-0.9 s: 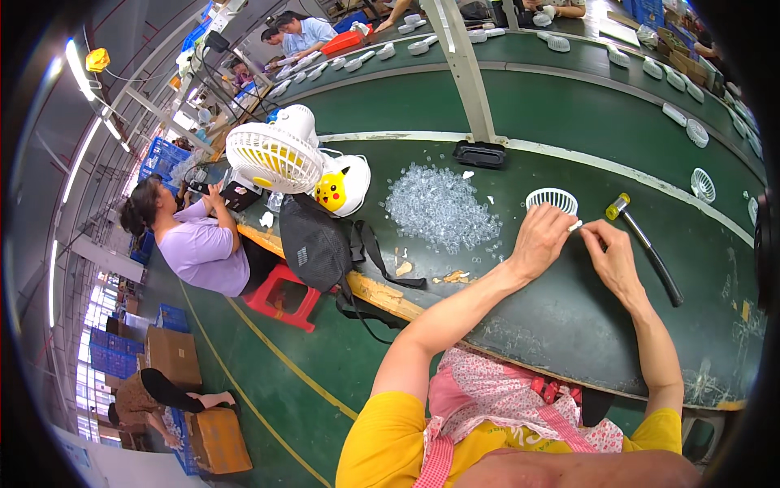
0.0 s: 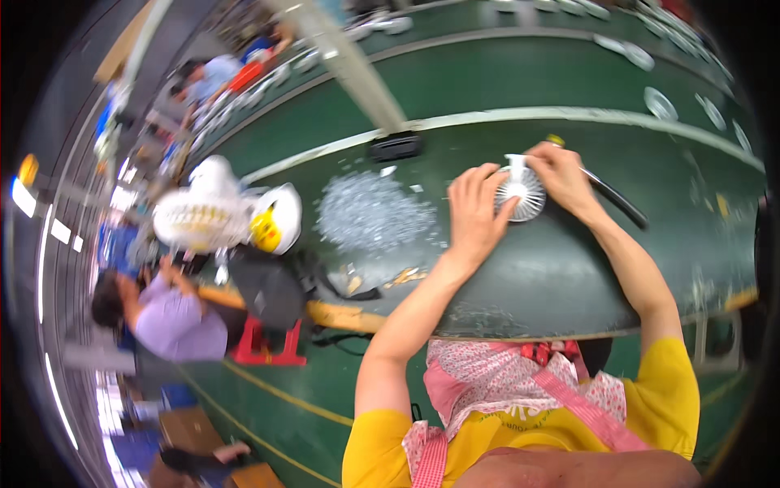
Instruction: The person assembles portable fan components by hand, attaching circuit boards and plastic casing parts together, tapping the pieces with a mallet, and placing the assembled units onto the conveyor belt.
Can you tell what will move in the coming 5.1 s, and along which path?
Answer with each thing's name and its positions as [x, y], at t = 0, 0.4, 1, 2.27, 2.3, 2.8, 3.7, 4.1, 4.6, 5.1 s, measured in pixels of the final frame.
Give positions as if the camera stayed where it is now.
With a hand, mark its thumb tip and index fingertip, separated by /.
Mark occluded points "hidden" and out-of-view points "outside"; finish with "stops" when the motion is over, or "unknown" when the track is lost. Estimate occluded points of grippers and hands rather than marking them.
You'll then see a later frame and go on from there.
white round fan grille casing with wired circuit board: [519, 194] [517, 201] [516, 203] [496, 216] [499, 217] [505, 219] [509, 226] [504, 222] [501, 209] [493, 181]
left hand: [512, 202]/[502, 178] [516, 216]/[514, 197] [520, 220]/[515, 200] [468, 179]/[471, 171] [470, 179]/[474, 170] [487, 193]/[489, 180] [487, 193]/[486, 185] [490, 197]/[486, 183] [494, 201]/[485, 188] [489, 188]/[477, 171]
right hand: [529, 163]/[528, 162] [567, 173]/[565, 157] [560, 175]/[557, 166] [510, 185]/[505, 177] [510, 186]/[504, 177] [513, 187]/[510, 178] [512, 192]/[507, 184] [506, 196]/[508, 186] [509, 197]/[509, 187] [514, 167]/[516, 160]

